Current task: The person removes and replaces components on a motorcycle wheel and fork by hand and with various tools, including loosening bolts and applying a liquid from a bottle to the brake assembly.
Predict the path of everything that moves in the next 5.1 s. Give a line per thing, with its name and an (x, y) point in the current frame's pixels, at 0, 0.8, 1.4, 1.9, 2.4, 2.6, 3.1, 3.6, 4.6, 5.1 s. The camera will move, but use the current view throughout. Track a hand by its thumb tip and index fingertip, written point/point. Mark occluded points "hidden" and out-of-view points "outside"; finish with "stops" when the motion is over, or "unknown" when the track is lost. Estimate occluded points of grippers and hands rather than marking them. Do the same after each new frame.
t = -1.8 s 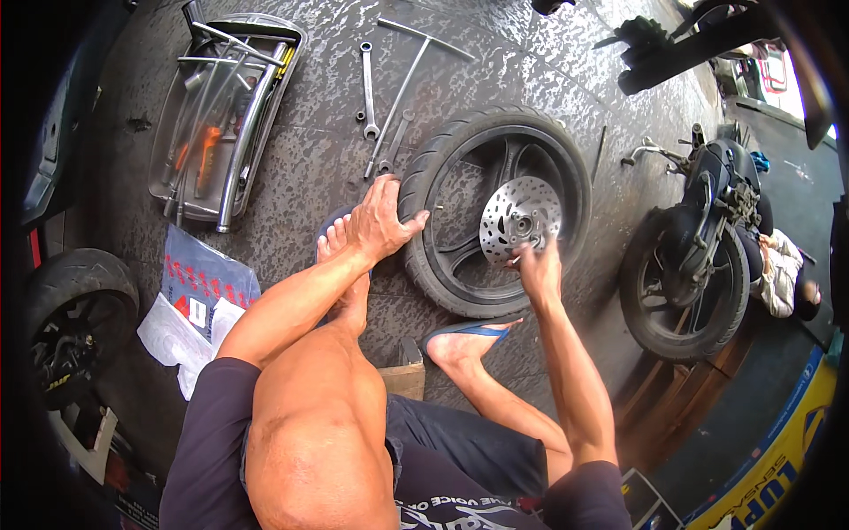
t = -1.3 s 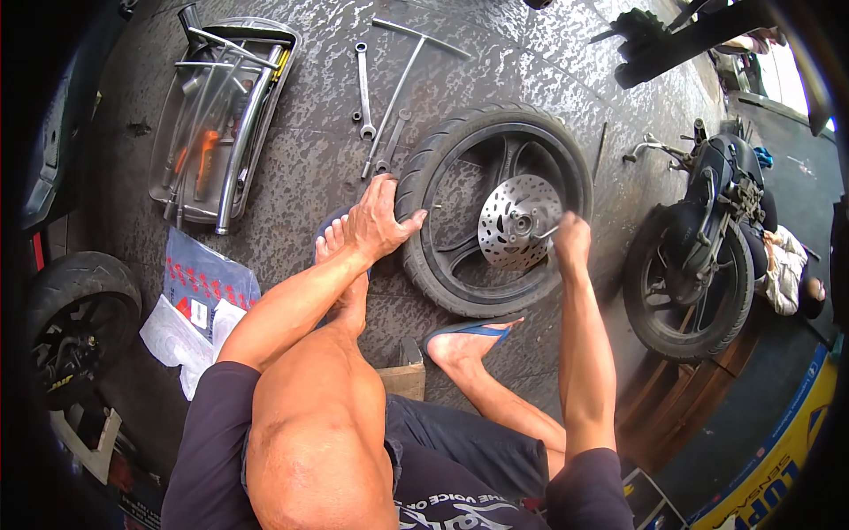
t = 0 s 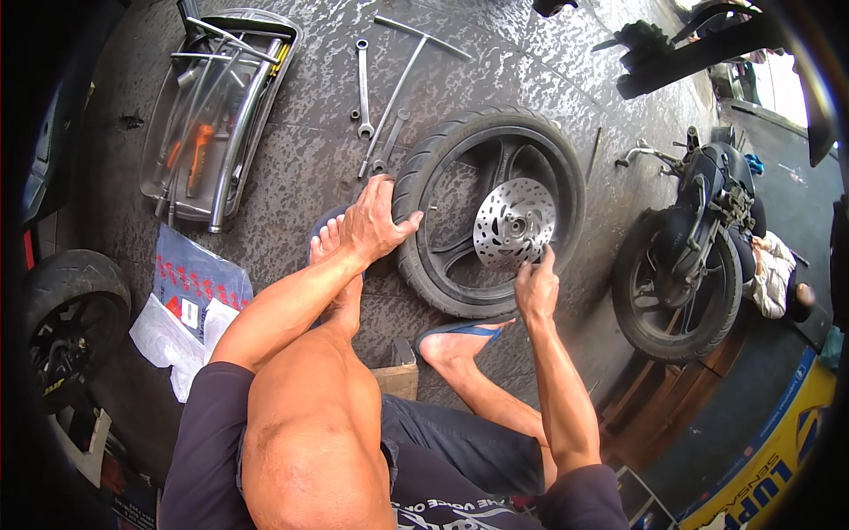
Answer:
L-shaped hex key: (535, 254) (518, 224) (520, 227) (515, 221) (512, 221) (510, 219) (507, 212) (524, 222) (516, 233) (521, 227)
right hand: (525, 263)/(546, 246) (517, 226)/(531, 231) (538, 233)/(523, 232) (515, 228)/(520, 241) (515, 223)/(521, 237) (511, 219)/(518, 236) (501, 220)/(510, 195) (540, 224)/(543, 222) (514, 243)/(521, 246) (504, 211)/(501, 193)

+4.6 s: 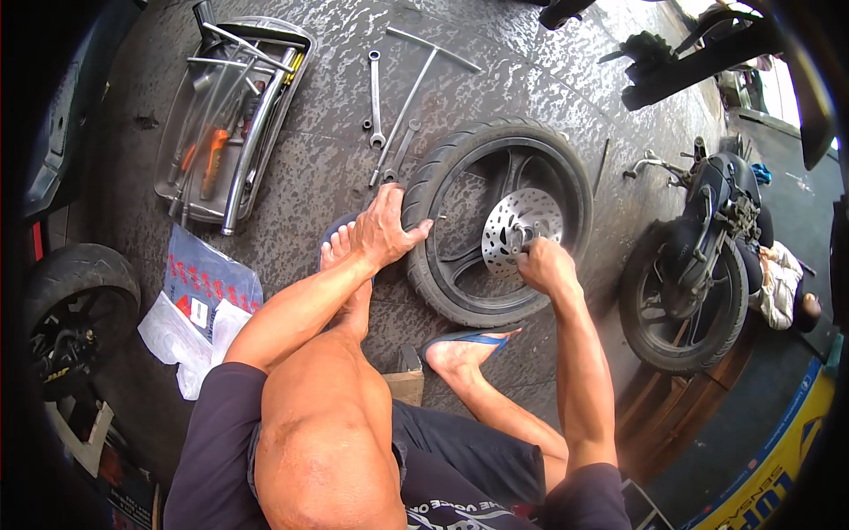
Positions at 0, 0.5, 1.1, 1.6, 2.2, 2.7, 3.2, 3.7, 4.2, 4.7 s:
L-shaped hex key: (525, 244) (530, 238) (535, 231) (536, 249) (534, 236) (527, 221) (526, 223) hidden hidden hidden
long chrome pipe: (252, 146) (252, 146) (252, 146) (252, 146) (252, 146) (252, 146) (252, 146) (252, 146) (252, 146) (266, 109)
T-handle socket wrench: (405, 107) (405, 107) (405, 107) (405, 107) (405, 107) (405, 107) (405, 107) (408, 104) (387, 102) (374, 99)
left hand: (427, 224)/(402, 190) (426, 224)/(401, 191) (428, 224)/(404, 191) (430, 223)/(404, 190) (428, 223)/(404, 190) (418, 211)/(398, 184) (379, 178)/(366, 170) (399, 162)/(384, 171) (374, 166)/(362, 178) (260, 144)/(240, 154)
right hand: (523, 254)/(530, 257) (513, 222)/(510, 203) (551, 228)/(552, 226) (536, 251)/(537, 248) (535, 241)/(533, 232) (531, 218)/(533, 198) (533, 232)/(531, 216) (531, 230)/(525, 217) (517, 225)/(521, 196) (563, 289)/(570, 269)

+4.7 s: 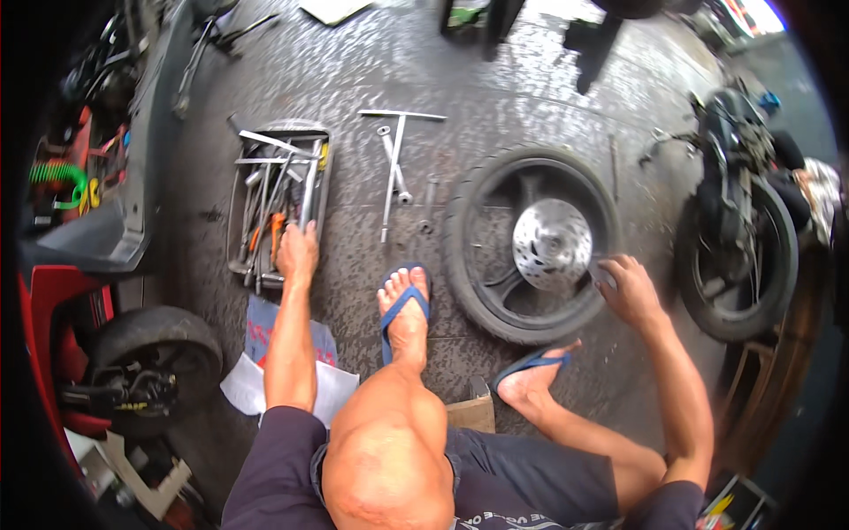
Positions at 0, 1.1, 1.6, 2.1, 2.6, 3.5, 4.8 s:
L-shaped hex key: hidden (556, 216) (556, 216) (565, 221) (556, 227) (554, 227) (558, 263)
long chrome pipe: (309, 192) (691, 330) (654, 295) (630, 238) (613, 201) (612, 237) (614, 257)
left hand: (311, 222)/(296, 232) (458, 217)/(432, 198) (462, 187)/(451, 159) (546, 239)/(547, 227) (537, 241)/(543, 230) (538, 237)/(537, 230) (541, 271)/(545, 264)
right hand: (602, 286)/(602, 264) (679, 367)/(687, 372) (650, 308)/(666, 311) (629, 249)/(648, 246) (610, 213)/(628, 199) (620, 215)/(628, 227) (625, 236)/(631, 246)

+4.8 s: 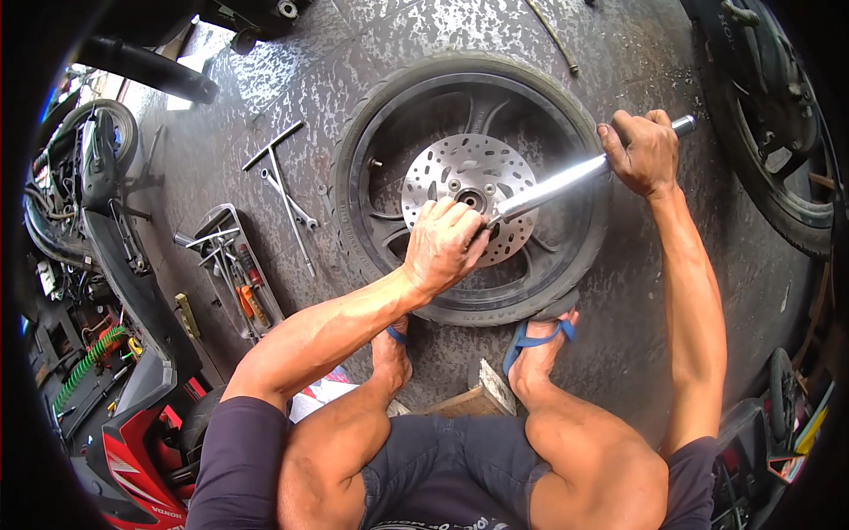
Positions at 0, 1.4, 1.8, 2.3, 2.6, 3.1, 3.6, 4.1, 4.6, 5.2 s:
L-shaped hex key: (492, 221) (486, 223) (487, 224) (486, 223) (486, 224) (494, 225) (496, 223) (495, 227) (492, 226) (504, 196)
long chrome pipe: (597, 166) (584, 154) (594, 205) (594, 218) (600, 213) (599, 234) (595, 254) (586, 273) (582, 271) (623, 224)
left hand: (484, 233)/(480, 226) (479, 235)/(482, 225) (482, 232)/(483, 221) (478, 237)/(481, 216) (483, 237)/(481, 220) (486, 235)/(488, 221) (488, 235)/(491, 219) (485, 239)/(491, 220) (481, 236)/(489, 221) (491, 209)/(493, 195)
right hand: (602, 125)/(623, 135) (584, 114)/(599, 107) (595, 188)/(625, 181) (601, 230)/(632, 219) (603, 224)/(636, 210) (598, 243)/(630, 241) (591, 261)/(614, 249) (578, 277)/(612, 247) (577, 281)/(608, 251) (617, 234)/(643, 225)

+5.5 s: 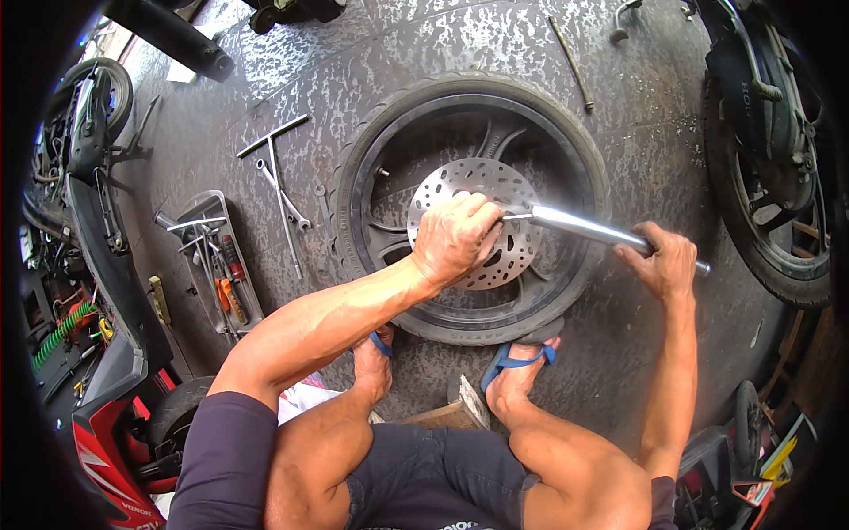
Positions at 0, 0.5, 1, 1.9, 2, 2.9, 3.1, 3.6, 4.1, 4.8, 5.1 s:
L-shaped hex key: (515, 217) (509, 209) (506, 216) (504, 220) (505, 217) (506, 211) (502, 206) (501, 203) (500, 207) (524, 211) (525, 209)
long chrome pipe: (620, 238) (622, 168) (604, 143) (597, 273) (598, 271) (602, 225) (603, 212) (592, 224) (598, 228) (640, 233) (658, 225)
left hand: (495, 227)/(494, 218) (496, 225)/(491, 219) (501, 223)/(490, 222) (497, 224)/(490, 218) (497, 224)/(491, 217) (497, 223)/(497, 211) (491, 217)/(492, 205) (491, 217)/(489, 207) (490, 218)/(494, 205) (491, 215)/(491, 203) (488, 213)/(486, 203)
right hand: (617, 247)/(640, 235) (621, 161)/(652, 156) (590, 117)/(619, 106) (631, 248)/(637, 270) (631, 248)/(637, 270) (624, 194)/(635, 219) (622, 178)/(636, 202) (619, 196)/(627, 219) (624, 199)/(632, 221) (663, 225)/(661, 241) (651, 242)/(640, 264)

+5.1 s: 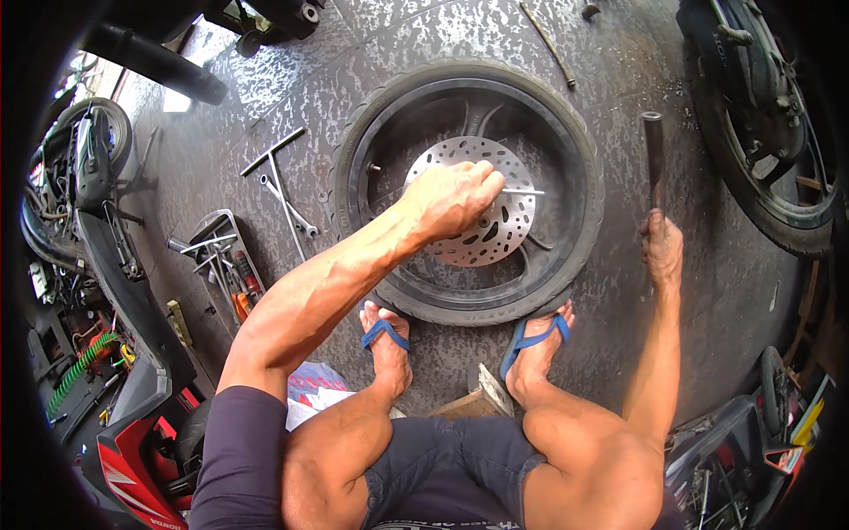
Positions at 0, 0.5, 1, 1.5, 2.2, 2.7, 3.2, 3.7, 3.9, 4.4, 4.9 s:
L-shaped hex key: (520, 191) (507, 191) (511, 186) (513, 191) (508, 177) (467, 228) (473, 216) (471, 214) (468, 211) (474, 209) (455, 212)
long chrome pipe: (655, 192) (543, 161) (560, 162) (565, 173) (564, 155) (526, 197) (529, 183) (503, 172) (504, 171) (569, 196) (566, 214)
left hand: (484, 199)/(481, 189) (484, 201)/(482, 188) (485, 194)/(481, 185) (486, 196)/(484, 186) (488, 188)/(480, 179) (443, 235)/(441, 214) (445, 230)/(437, 213) (449, 227)/(448, 214) (446, 225)/(446, 213) (447, 220)/(445, 209) (443, 221)/(441, 206)
right hand: (650, 209)/(644, 233) (531, 197)/(537, 200) (531, 186)/(533, 191) (534, 186)/(532, 191) (531, 172)/(531, 180) (495, 231)/(495, 228) (500, 212)/(503, 213) (496, 209)/(501, 213) (492, 209)/(499, 208) (574, 219)/(594, 223) (570, 231)/(603, 218)

